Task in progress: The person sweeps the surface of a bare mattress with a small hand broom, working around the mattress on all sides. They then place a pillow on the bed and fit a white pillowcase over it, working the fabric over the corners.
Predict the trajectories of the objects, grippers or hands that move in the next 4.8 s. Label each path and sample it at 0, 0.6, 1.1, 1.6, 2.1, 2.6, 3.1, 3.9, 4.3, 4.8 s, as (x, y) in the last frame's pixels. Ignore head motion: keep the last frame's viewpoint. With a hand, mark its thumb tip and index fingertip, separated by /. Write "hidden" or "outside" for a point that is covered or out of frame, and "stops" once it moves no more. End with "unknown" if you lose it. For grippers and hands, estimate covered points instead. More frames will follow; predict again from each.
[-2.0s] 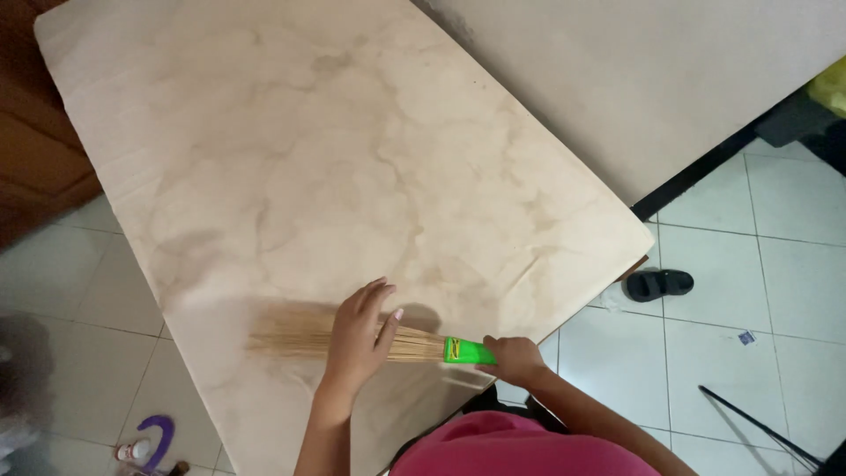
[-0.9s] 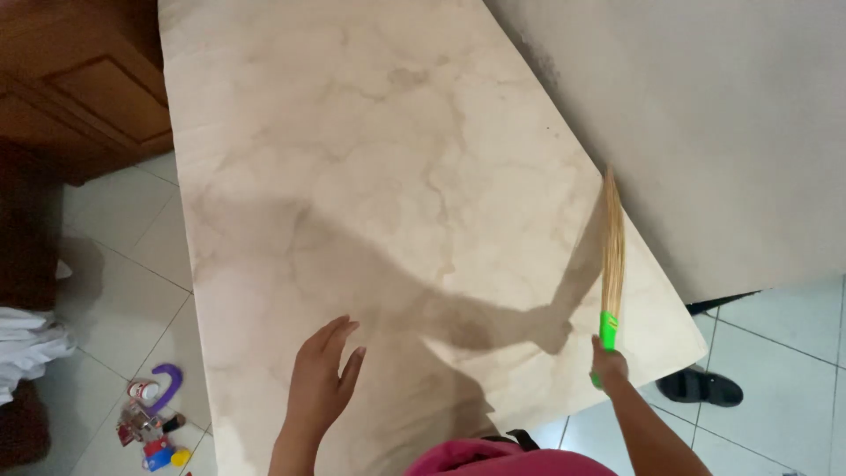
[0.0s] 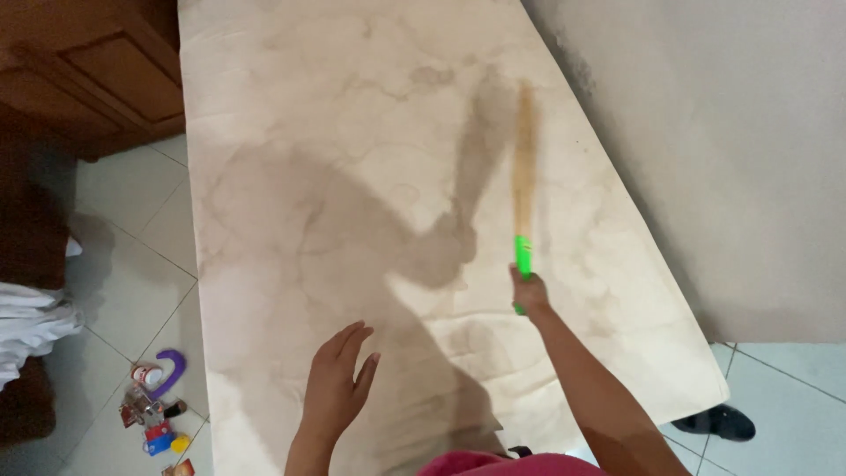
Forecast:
hand broom with green handle: (524, 198) (644, 300) (428, 384) (530, 371) outside outside (592, 419) (603, 307) (353, 474) (505, 328)
left hand: (376, 354)/(369, 329) (361, 373)/(353, 345) (394, 423)/(391, 390) outside outside outside outside outside outside outside
right hand: (510, 264)/(514, 290) (617, 364)/(622, 392) (509, 448)/(529, 430) outside outside outside outside (561, 365)/(567, 374) outside/(464, 468) (492, 410)/(500, 412)

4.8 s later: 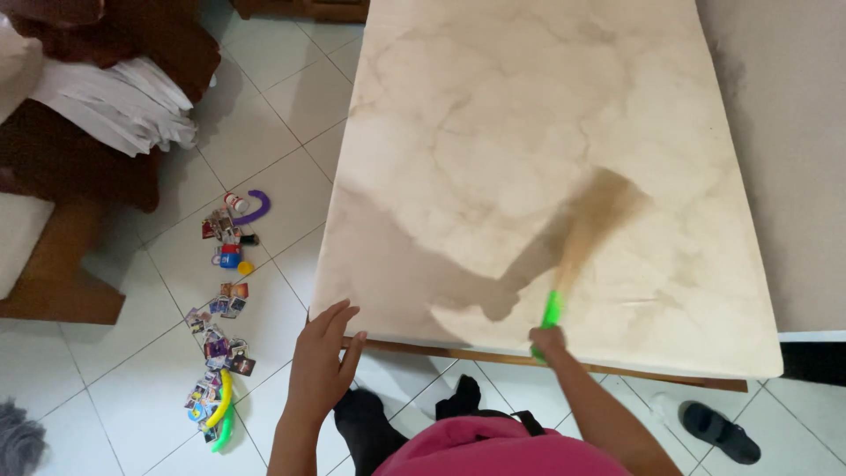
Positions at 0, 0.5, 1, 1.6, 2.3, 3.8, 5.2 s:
hand broom with green handle: (571, 267) (478, 217) (402, 262) (608, 304) (565, 277) (525, 126) (444, 60)
left hand: (362, 333)/(354, 308) (272, 278)/(270, 253) (259, 241)/(259, 220) (244, 158)/(246, 137) (262, 73)/(276, 55) outside outside
right hand: (533, 333)/(538, 338) (502, 322)/(518, 319) (427, 346)/(435, 343) (523, 301)/(523, 308) (468, 312)/(472, 322) (469, 196)/(479, 204) (408, 114)/(414, 120)

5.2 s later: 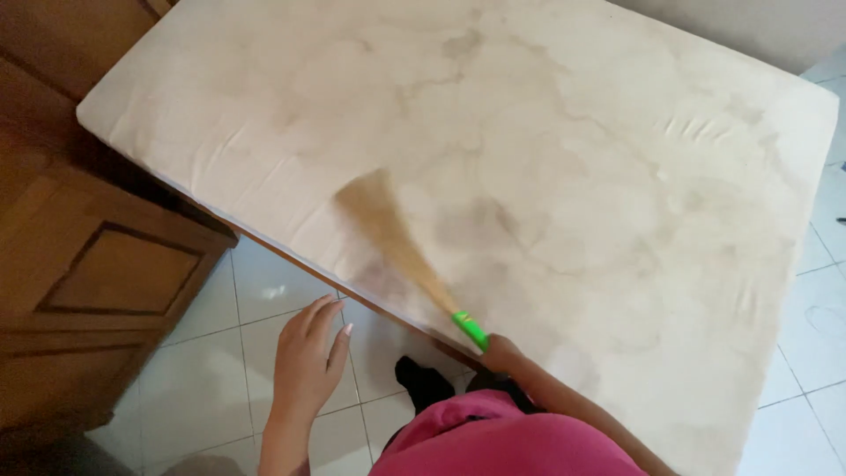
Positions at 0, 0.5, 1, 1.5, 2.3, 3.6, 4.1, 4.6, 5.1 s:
hand broom with green handle: (423, 275) (645, 184) (297, 257) (618, 180) (594, 131) (228, 158) (494, 44) (224, 159) (367, 80)
left hand: (348, 329)/(338, 305) (260, 318)/(251, 297) (214, 274)/(203, 254) (197, 195)/(187, 176) (225, 98)/(223, 77) (173, 23)/(175, 8) (168, 31)/(168, 17) (143, 23)/(139, 7) (132, 31)/(127, 16)
right hand: (484, 352)/(487, 347) (575, 236)/(577, 243) (407, 290)/(403, 283) (553, 190)/(554, 198) (525, 178)/(529, 186) (298, 203)/(300, 200) (447, 95)/(452, 102) (300, 173)/(300, 171) (371, 156)/(374, 153)

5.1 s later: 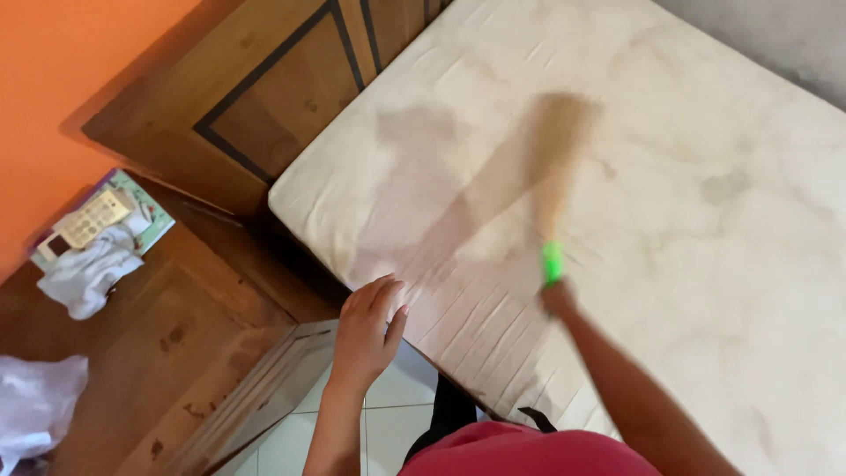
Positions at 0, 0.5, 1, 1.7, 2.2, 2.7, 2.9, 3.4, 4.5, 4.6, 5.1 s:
hand broom with green handle: (553, 205) (609, 256) (567, 340) outside (609, 322) (536, 303) (409, 308) (743, 341) (518, 185) (418, 201) (737, 207)
left hand: (406, 309)/(400, 285) (462, 390)/(460, 363) (456, 473)/(455, 443) outside/(429, 459) (430, 463)/(429, 429) (339, 415)/(335, 385) (329, 393)/(326, 364) (330, 342)/(327, 315) (350, 202)/(346, 176) (363, 188)/(359, 162) (406, 136)/(405, 114)
right hand: (547, 300)/(549, 294) (622, 376)/(630, 370) (575, 450)/(575, 441) outside (630, 454)/(638, 451) (518, 407)/(521, 401) (486, 403)/(482, 381) (643, 330)/(638, 334) (519, 285)/(522, 280) (479, 284)/(481, 275) (650, 247)/(657, 252)

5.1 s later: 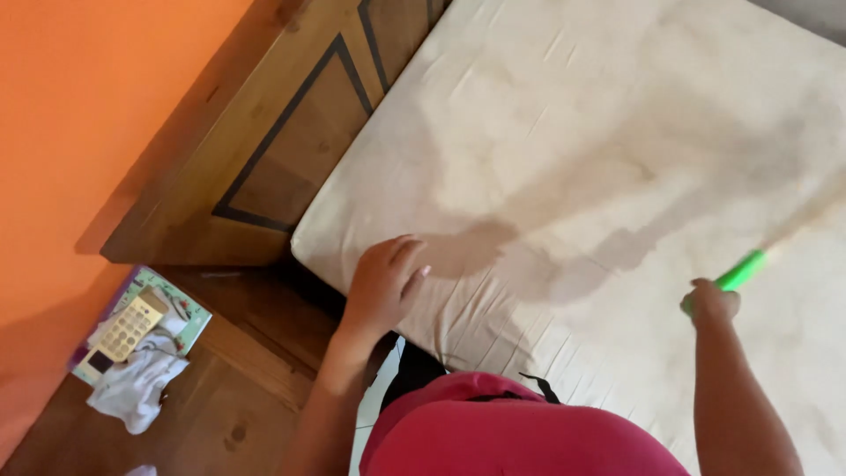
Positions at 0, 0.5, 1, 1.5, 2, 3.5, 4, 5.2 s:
hand broom with green handle: (777, 241) (463, 240) (746, 234) (581, 138) (589, 119) (485, 249) (531, 144) (437, 265)
left hand: (424, 269)/(420, 243) (436, 214)/(432, 191) (450, 179)/(451, 158) (453, 162)/(453, 144) (461, 157)/(462, 138) (481, 154)/(481, 133) (440, 189)/(437, 164) (340, 310)/(339, 285)
right hand: (681, 282)/(689, 286) (538, 330)/(539, 317) (642, 240)/(640, 245) (600, 246)/(614, 237) (567, 211)/(573, 207) (592, 309)/(584, 290) (543, 235)/(543, 236) (523, 360)/(527, 343)

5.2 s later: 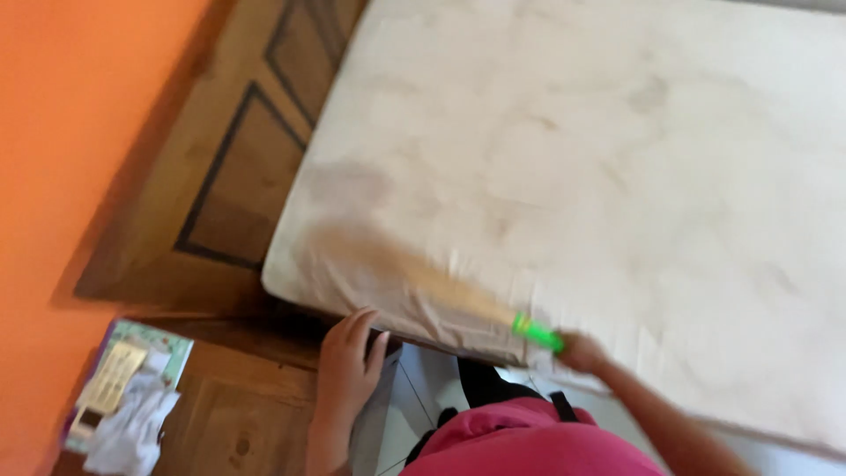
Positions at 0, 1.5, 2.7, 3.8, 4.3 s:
hand broom with green handle: (443, 291) outside outside outside outside
left hand: (386, 336)/(377, 313) outside outside unknown
right hand: (555, 353)/(552, 336) outside outside outside outside

